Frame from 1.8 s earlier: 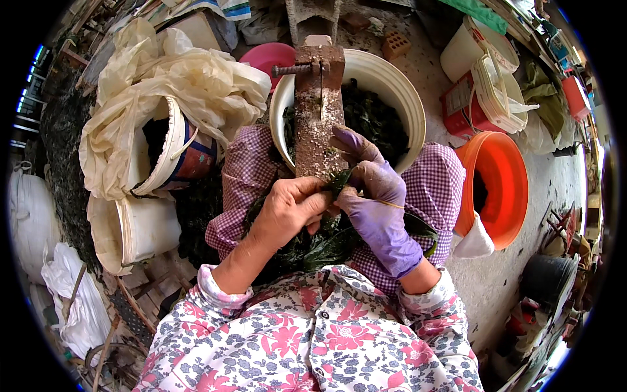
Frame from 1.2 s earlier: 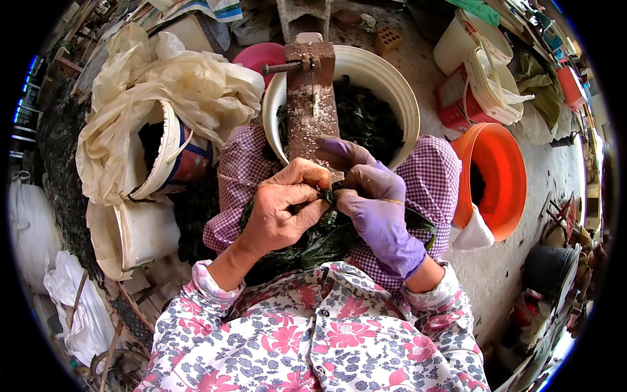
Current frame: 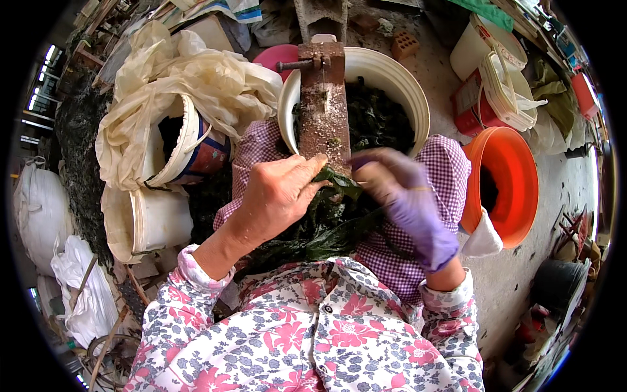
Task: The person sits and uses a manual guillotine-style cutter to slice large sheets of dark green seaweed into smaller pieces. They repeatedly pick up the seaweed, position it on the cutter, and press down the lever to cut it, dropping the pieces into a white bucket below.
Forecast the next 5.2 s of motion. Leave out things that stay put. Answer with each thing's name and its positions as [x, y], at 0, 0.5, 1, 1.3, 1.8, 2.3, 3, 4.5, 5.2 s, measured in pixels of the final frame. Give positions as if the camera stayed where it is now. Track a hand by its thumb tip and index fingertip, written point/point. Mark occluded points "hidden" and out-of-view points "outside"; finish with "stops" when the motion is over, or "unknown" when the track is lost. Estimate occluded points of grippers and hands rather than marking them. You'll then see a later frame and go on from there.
dark green seaweed strip: [335, 180] [341, 180] [270, 188] hidden hidden hidden hidden hidden hidden
long dark green seaweed strip: [417, 216] [417, 216] [417, 216] [417, 216] [388, 218] [270, 197] [141, 193] [343, 179] [300, 250]
left hand: [319, 183]/[325, 158] [332, 175]/[340, 175] [270, 164]/[264, 165] [283, 233]/[270, 217] [372, 220]/[371, 180] [173, 135]/[203, 120] [88, 119]/[113, 73] [337, 180]/[334, 181] [324, 233]/[304, 216]
right hand: [361, 169]/[350, 163] [339, 191]/[340, 184] [406, 144]/[418, 113] [408, 170]/[409, 158] [420, 219]/[411, 208] [379, 211]/[378, 196] [203, 145]/[206, 88] [368, 158]/[364, 126] [307, 256]/[310, 255]

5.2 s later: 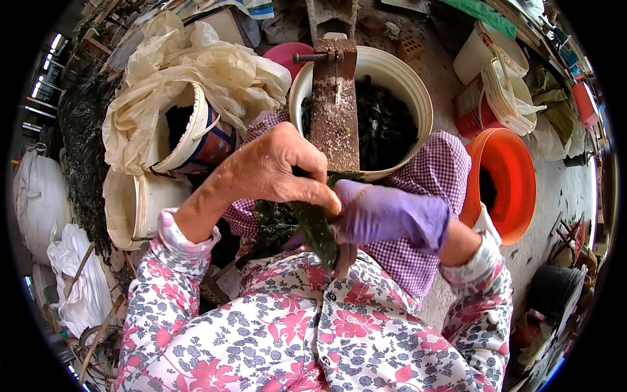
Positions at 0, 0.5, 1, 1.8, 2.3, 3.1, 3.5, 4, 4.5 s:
long dark green seaweed strip: [313, 220] [320, 192] [334, 142] [349, 161] [327, 160] [346, 173] [321, 182] [322, 95] [331, 134]
left hand: [335, 209]/[316, 194] [321, 174]/[320, 194] [314, 136]/[316, 138] [337, 159]/[346, 141] [303, 166]/[308, 153] [322, 172]/[327, 162] [303, 180]/[312, 166] [302, 97]/[303, 95] [338, 145]/[337, 123]
right hand: [316, 235]/[318, 236] [339, 207]/[345, 198] [342, 153]/[347, 139] [351, 159]/[344, 154] [402, 115]/[383, 104] [368, 187]/[387, 145] [349, 190]/[352, 183] [356, 104]/[362, 102] [355, 121]/[352, 121]

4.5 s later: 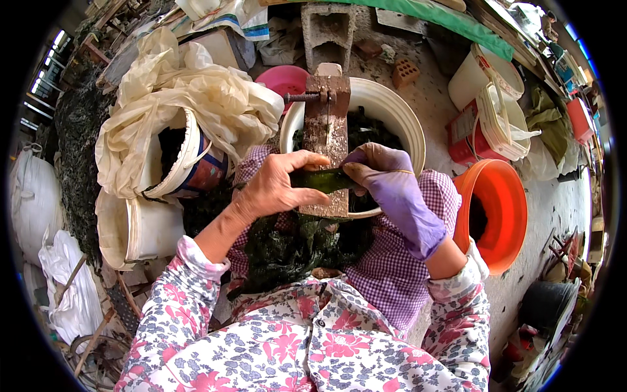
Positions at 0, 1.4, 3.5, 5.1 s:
long dark green seaweed strip: [321, 179] [296, 233] [322, 207] [324, 223]
left hand: [328, 191]/[327, 168] [298, 230]/[302, 236] [295, 209]/[307, 206] [312, 230]/[313, 218]
right hand: [345, 166]/[342, 165] [315, 239]/[325, 237] [348, 179]/[341, 181] [332, 233]/[334, 249]

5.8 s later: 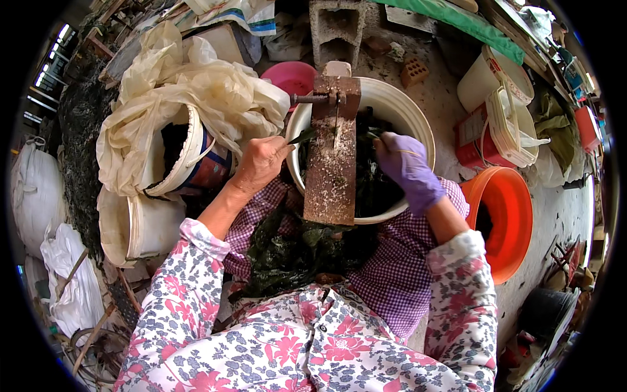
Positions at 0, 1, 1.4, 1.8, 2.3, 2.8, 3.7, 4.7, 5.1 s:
long dark green seaweed strip: [306, 136] [337, 209] [329, 233] [317, 265] [309, 221] [336, 188] [347, 198] [305, 128] [288, 145]
left hand: [295, 147]/[287, 149] [350, 211]/[349, 209] [306, 223]/[301, 223] [312, 235]/[305, 239] [312, 215]/[320, 223] [323, 197]/[330, 191] [319, 205]/[316, 199] [291, 132]/[290, 135] [277, 112]/[296, 122]
right hand: [370, 141]/[382, 141] [354, 198]/[354, 189] [346, 216]/[342, 230] [311, 276]/[297, 276] [315, 235]/[314, 212] [335, 196]/[332, 181] [394, 181]/[391, 167] [369, 134]/[382, 131] [307, 190]/[316, 123]

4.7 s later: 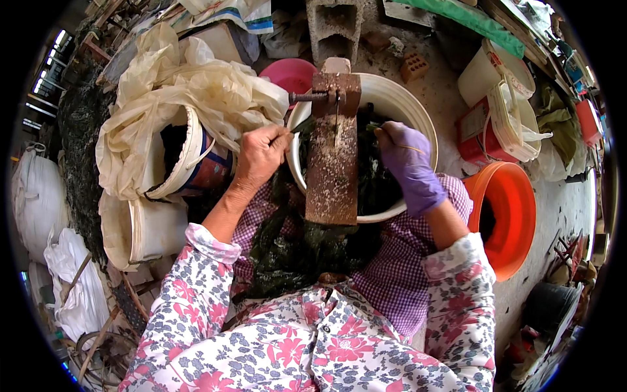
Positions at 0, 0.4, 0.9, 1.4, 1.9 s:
long dark green seaweed strip: [304, 127] [286, 147] [321, 170] [307, 193] [295, 175]
left hand: [290, 132]/[289, 135] [273, 114]/[293, 124] [299, 124]/[332, 133] [304, 155]/[322, 147] [256, 152]/[266, 154]
right hand: [369, 132]/[383, 128] [307, 192]/[315, 123] [361, 170]/[356, 172] [349, 161]/[346, 136] [330, 189]/[326, 189]

